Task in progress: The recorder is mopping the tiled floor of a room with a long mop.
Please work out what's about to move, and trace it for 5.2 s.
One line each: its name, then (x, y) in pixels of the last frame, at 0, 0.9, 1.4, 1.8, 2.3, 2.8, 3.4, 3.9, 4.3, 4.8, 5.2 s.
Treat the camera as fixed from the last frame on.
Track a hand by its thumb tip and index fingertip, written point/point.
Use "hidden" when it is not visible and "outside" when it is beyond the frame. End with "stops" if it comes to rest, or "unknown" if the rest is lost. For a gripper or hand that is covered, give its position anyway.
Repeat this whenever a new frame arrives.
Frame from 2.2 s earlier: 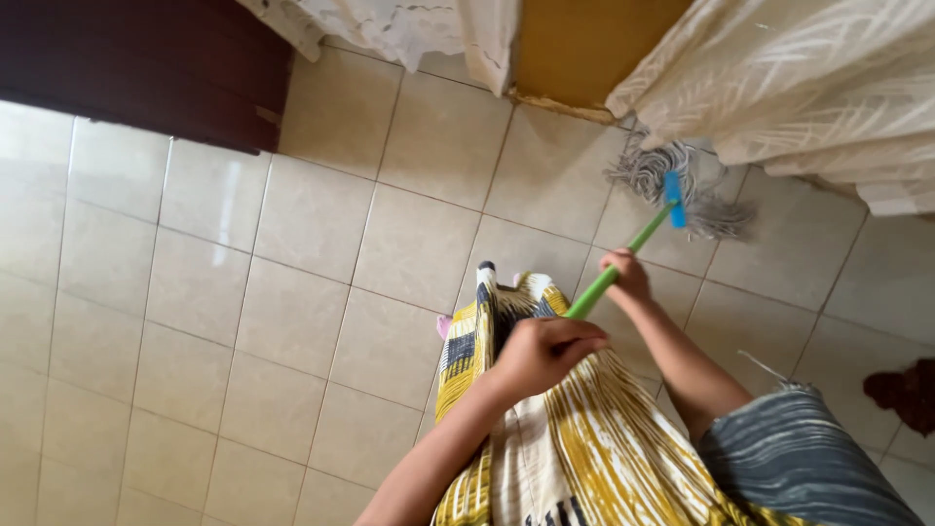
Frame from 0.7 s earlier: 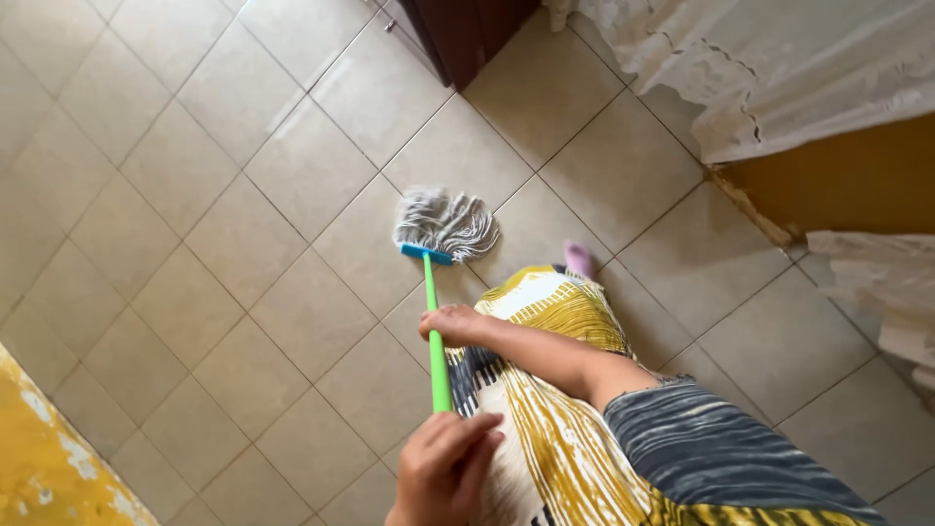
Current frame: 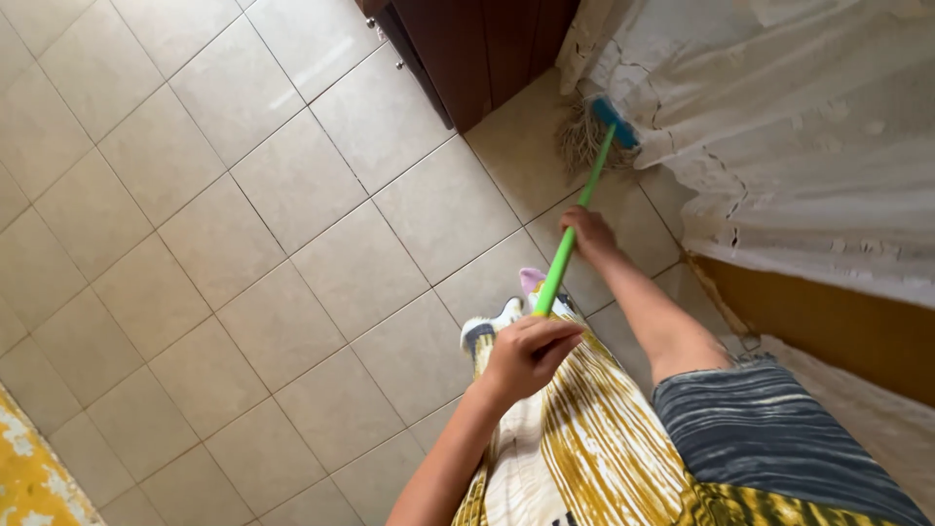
string mop with green handle: (590, 187) (512, 179) (631, 244) (544, 192) (390, 336) (298, 281) (289, 391) (281, 293) (247, 412) (224, 333) (195, 456)
left hand: (576, 340)/(577, 331) (539, 318)/(536, 310) (623, 345)/(627, 336) (546, 308)/(543, 299) outside/(353, 507) (301, 431)/(298, 432) outside (287, 440)/(278, 440) outside (241, 467)/(233, 469) outside
right hand: (564, 236)/(564, 228) (505, 226)/(502, 227) (605, 287)/(606, 282) (538, 230)/(535, 228) (431, 372)/(426, 370) (362, 310)/(345, 307) (348, 403)/(350, 397) (345, 312)/(343, 306) (332, 412)/(332, 409) (309, 343)/(304, 339) (305, 450)/(302, 450)

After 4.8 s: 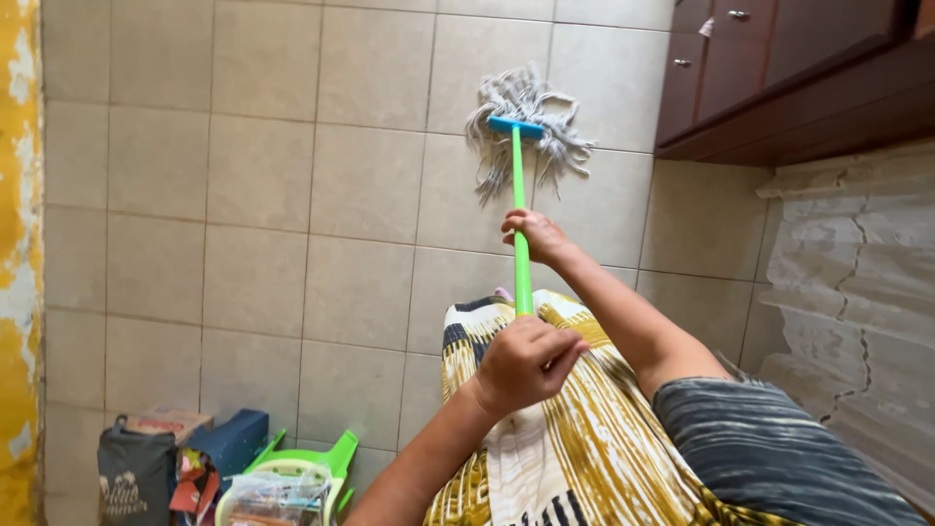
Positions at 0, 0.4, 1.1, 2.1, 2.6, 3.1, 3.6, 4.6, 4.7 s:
string mop with green handle: (519, 188) (440, 282) (531, 202) (392, 225) (598, 169) (447, 65) (530, 2) (381, 4) outside
left hand: (585, 347)/(576, 343) (558, 457)/(543, 429) (589, 378)/(578, 367) (482, 355)/(473, 350) (579, 293)/(574, 286) (516, 135)/(509, 120) (573, 56)/(567, 46) (438, 58)/(430, 45) (447, 53)/(440, 39)
right hand: (505, 243)/(503, 237) (457, 336)/(454, 334) (532, 244)/(524, 244) (408, 280)/(402, 279) (568, 220)/(565, 215) (441, 164)/(437, 161) (514, 111)/(511, 104) (392, 121)/(388, 118) (412, 118)/(406, 113)

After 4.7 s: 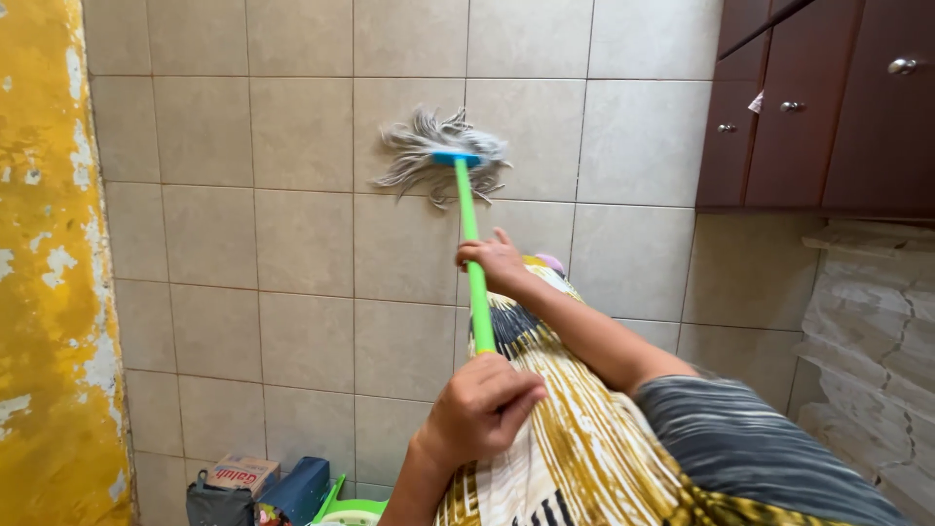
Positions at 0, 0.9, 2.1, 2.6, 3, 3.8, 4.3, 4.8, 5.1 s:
string mop with green handle: (469, 219) (483, 208) (662, 253) (662, 140) (617, 233) (567, 214) (515, 150) (430, 196) (404, 153)
left hand: (542, 393)/(537, 386) (568, 353)/(563, 340) (802, 408)/(782, 388) (731, 293)/(722, 290) (748, 367)/(736, 347) (692, 362)/(677, 341) (611, 293)/(599, 282) (470, 317)/(461, 296) (432, 277)/(423, 265)
right hand: (469, 273)/(464, 268) (469, 255)/(463, 255) (612, 299)/(607, 290) (618, 193)/(611, 186) (577, 281)/(571, 274) (543, 268)/(535, 266) (506, 205)/(501, 203) (447, 250)/(443, 250) (429, 214)/(424, 211)

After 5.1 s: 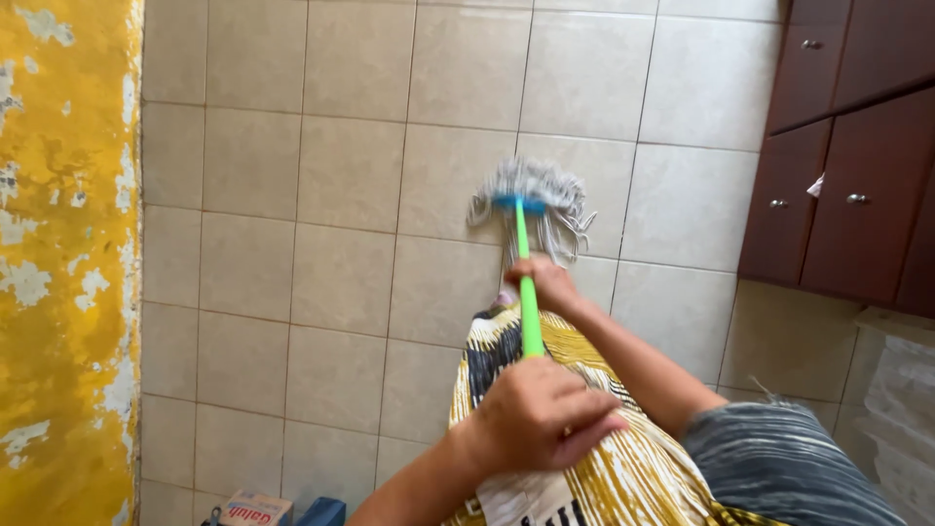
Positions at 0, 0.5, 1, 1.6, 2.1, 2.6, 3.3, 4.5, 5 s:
string mop with green handle: (523, 243) (458, 252) (404, 316) (580, 236) (551, 219) (531, 121) (741, 71) (758, 30) outside
left hand: (622, 424)/(610, 408) (533, 441)/(520, 433) (521, 427)/(506, 415) (596, 416)/(589, 399) (475, 337)/(474, 339) (604, 244)/(597, 242) (703, 119)/(699, 129) (746, 83)/(744, 85) (703, 35)/(697, 31)
right hand: (513, 285)/(509, 281) (466, 308)/(455, 303) (431, 362)/(423, 361) (559, 270)/(556, 263) (503, 257)/(498, 251) (495, 201)/(492, 199) (642, 152)/(643, 145) (673, 117)/(669, 113) (539, 105)/(534, 103)

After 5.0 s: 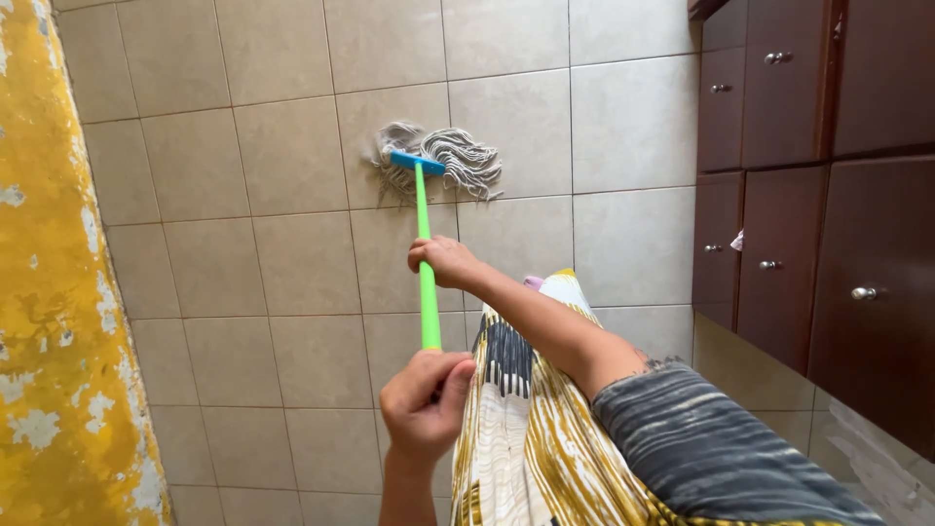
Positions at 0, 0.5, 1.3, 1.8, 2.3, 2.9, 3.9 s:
string mop with green handle: (424, 219) (625, 149) (687, 256) (539, 218) (422, 275) (358, 268) (290, 329)
left hand: (471, 362)/(464, 360) (639, 297)/(628, 296) (710, 393)/(705, 380) (528, 383)/(528, 380) (424, 443)/(419, 434) (292, 437)/(293, 434) (250, 514)/(240, 509)
right hand: (423, 269)/(418, 270) (585, 197)/(579, 193) (621, 273)/(617, 272) (509, 256)/(503, 255) (432, 302)/(431, 310) (382, 309)/(378, 307) (351, 367)/(340, 367)

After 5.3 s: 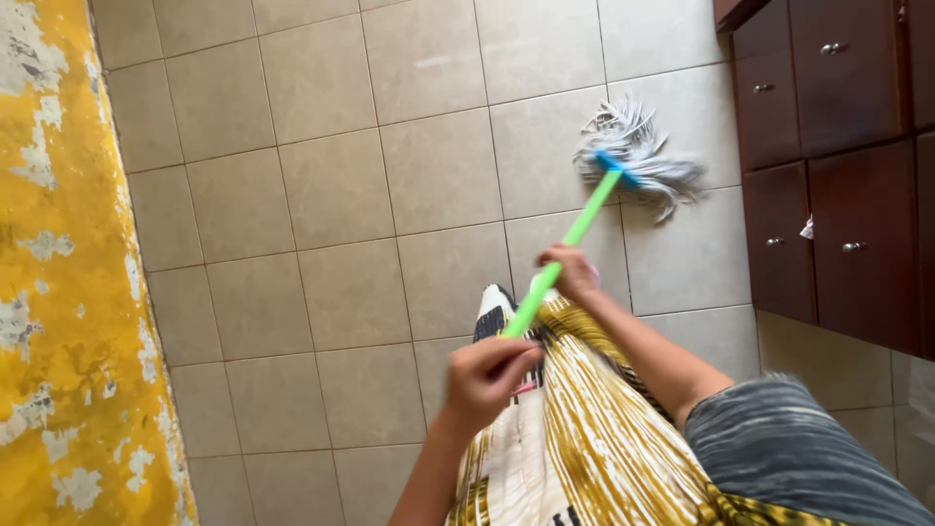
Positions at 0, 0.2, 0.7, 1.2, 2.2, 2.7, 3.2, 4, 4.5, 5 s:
string mop with green handle: (583, 222) (484, 224) (521, 106) (705, 57) (685, 38) (567, 76) (522, 53) (554, 104) (553, 63) (718, 54)
left hand: (533, 354)/(532, 347) (484, 368)/(481, 358) (606, 218)/(602, 194) (688, 124)/(683, 127) (722, 124)/(719, 122) (572, 130)/(570, 123) (636, 120)/(637, 100) (583, 169)/(584, 160) (681, 154)/(680, 125) (720, 119)/(714, 113)
right hand: (546, 268)/(540, 266) (464, 288)/(453, 283) (504, 198)/(495, 192) (641, 137)/(636, 134) (633, 130)/(625, 128) (515, 182)/(512, 177) (507, 160)/(502, 155) (512, 203)/(509, 201) (525, 172)/(520, 166) (648, 145)/(643, 143)

